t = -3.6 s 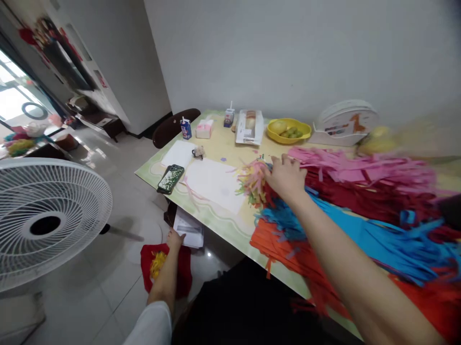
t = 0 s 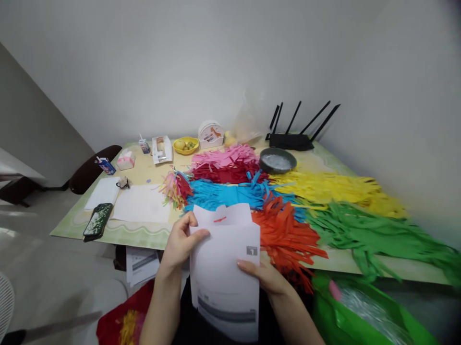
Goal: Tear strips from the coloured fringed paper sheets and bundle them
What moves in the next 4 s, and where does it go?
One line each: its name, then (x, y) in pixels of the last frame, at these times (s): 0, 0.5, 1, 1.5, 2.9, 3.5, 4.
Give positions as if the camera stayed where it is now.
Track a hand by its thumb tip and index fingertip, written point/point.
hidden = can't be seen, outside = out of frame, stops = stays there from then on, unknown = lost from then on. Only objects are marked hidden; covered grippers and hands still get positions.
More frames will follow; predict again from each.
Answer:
white printed packaging envelope: (225, 271) (226, 260) (224, 257) (230, 254) (221, 248) (225, 255) (223, 262)
left hand: (205, 227)/(189, 229) (197, 220)/(201, 220) (189, 214)/(191, 228) (199, 223)/(200, 236) (194, 224)/(187, 222) (196, 228)/(189, 230) (195, 230)/(187, 230)
right hand: (236, 257)/(226, 247) (249, 227)/(239, 229) (249, 221)/(248, 236) (257, 206)/(259, 222) (247, 229)/(252, 226) (256, 235)/(260, 235) (253, 238)/(255, 233)

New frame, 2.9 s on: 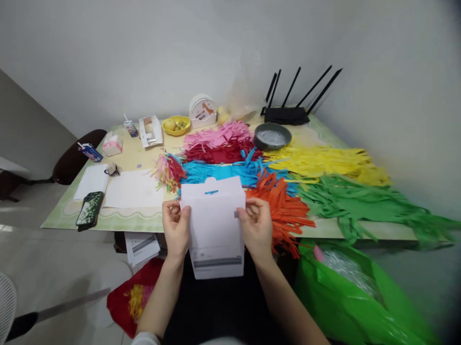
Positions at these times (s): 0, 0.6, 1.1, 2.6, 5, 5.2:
white printed packaging envelope: (215, 228) (219, 234) (217, 240) (209, 253) (405, 309) (356, 254)
left hand: (187, 207)/(179, 206) (188, 211)/(182, 214) (187, 213)/(179, 214) (206, 221)/(204, 223) (343, 332)/(351, 335) (317, 264)/(297, 249)
right hand: (240, 207)/(245, 203) (249, 212)/(254, 212) (246, 215)/(248, 210) (231, 227)/(232, 230) outside (446, 265)/(437, 256)

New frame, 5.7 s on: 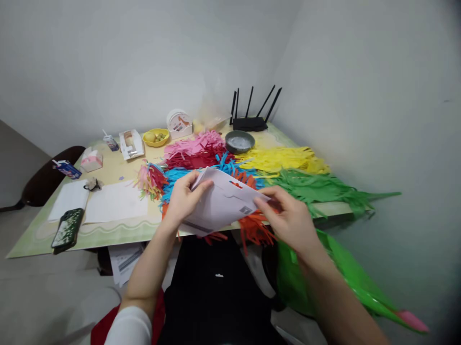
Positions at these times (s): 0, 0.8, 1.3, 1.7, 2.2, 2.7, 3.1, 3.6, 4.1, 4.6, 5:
white printed packaging envelope: (219, 202) (188, 199) (176, 207) (182, 209) (184, 209) (179, 201) (184, 206) (177, 201) (179, 198) (178, 201) (196, 202)
left hand: (213, 182)/(208, 187) (141, 205)/(131, 197) (125, 214)/(111, 208) (129, 209)/(117, 201) (133, 203)/(126, 193) (124, 201)/(116, 199) (127, 194)/(122, 192) (121, 198)/(112, 194) (130, 206)/(130, 196) (199, 226)/(190, 186) (209, 218)/(198, 176)
right hand: (253, 200)/(252, 196) (225, 190)/(237, 169) (231, 190)/(233, 176) (229, 200)/(222, 195) (227, 207)/(221, 207) (227, 197)/(220, 192) (227, 207)/(221, 206) (223, 195)/(221, 190) (223, 193)/(219, 186) (215, 196)/(207, 186) (215, 202)/(205, 192)

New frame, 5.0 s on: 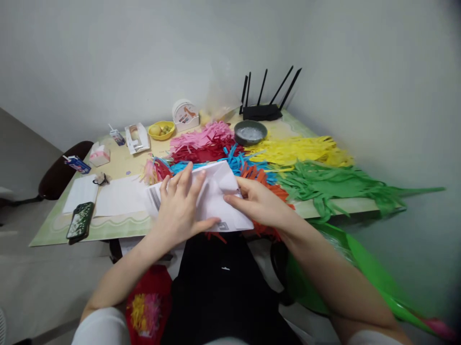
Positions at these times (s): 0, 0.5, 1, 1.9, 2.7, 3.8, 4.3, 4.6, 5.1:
white printed packaging envelope: (202, 199) (200, 227) (202, 236) (198, 218) (201, 236) (192, 219) (192, 233) (188, 227) (172, 236)
left hand: (216, 216)/(204, 172) (196, 191)/(194, 203) (197, 195)/(193, 209) (210, 218)/(215, 220) (183, 196)/(183, 208) (184, 203)/(181, 210) (178, 201)/(181, 206) (181, 204)/(181, 205) (156, 208)/(167, 211)
right hand: (222, 199)/(212, 189) (225, 211)/(213, 206) (225, 215)/(213, 209) (222, 211)/(213, 209) (222, 218)/(207, 214) (221, 210)/(218, 213) (216, 208)/(214, 212) (196, 207)/(202, 210) (177, 211)/(182, 218)

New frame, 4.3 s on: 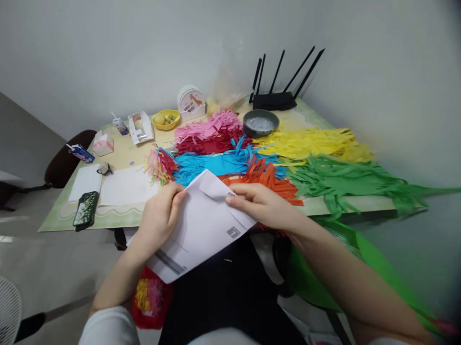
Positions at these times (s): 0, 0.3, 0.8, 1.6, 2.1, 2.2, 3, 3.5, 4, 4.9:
white printed packaging envelope: (197, 226) (192, 220) (176, 228) (152, 248) (129, 256) (129, 251) (121, 255) (116, 255) (116, 255) (108, 264)
left hand: (183, 193)/(186, 198) (186, 196)/(185, 197) (159, 200)/(171, 203) (137, 231)/(147, 229) (135, 236)/(140, 242) (134, 236)/(139, 240) (134, 238)/(136, 242) (128, 236)/(133, 238) (129, 236)/(134, 238) (105, 247)/(113, 249)
right hand: (223, 202)/(221, 206) (202, 200)/(207, 203) (182, 203)/(186, 210) (164, 222)/(164, 227) (159, 214)/(156, 208) (162, 220)/(158, 214) (135, 221)/(127, 220) (131, 221)/(121, 220) (130, 223)/(121, 222) (136, 205)/(138, 197)

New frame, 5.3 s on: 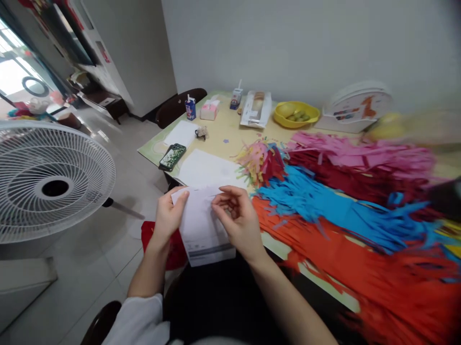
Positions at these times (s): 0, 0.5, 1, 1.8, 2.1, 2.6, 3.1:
white printed packaging envelope: (205, 224) (230, 224) (224, 173) (214, 180) (214, 177) (219, 180) (220, 181)
multicoloured bundle of paper strips: (262, 162) (262, 162) (262, 162) (252, 158) (247, 223) (249, 227) (235, 222)
left hand: (187, 193)/(190, 193) (212, 195)/(212, 194) (175, 175)/(169, 167) (211, 207)/(217, 197) (216, 203)/(221, 197) (219, 206)/(223, 200) (220, 206)/(224, 202)
right hand: (217, 205)/(222, 191) (242, 200)/(253, 182) (228, 200)/(225, 179) (266, 160)/(257, 144) (259, 232)/(247, 212) (250, 216)/(239, 208) (226, 216)/(220, 206)

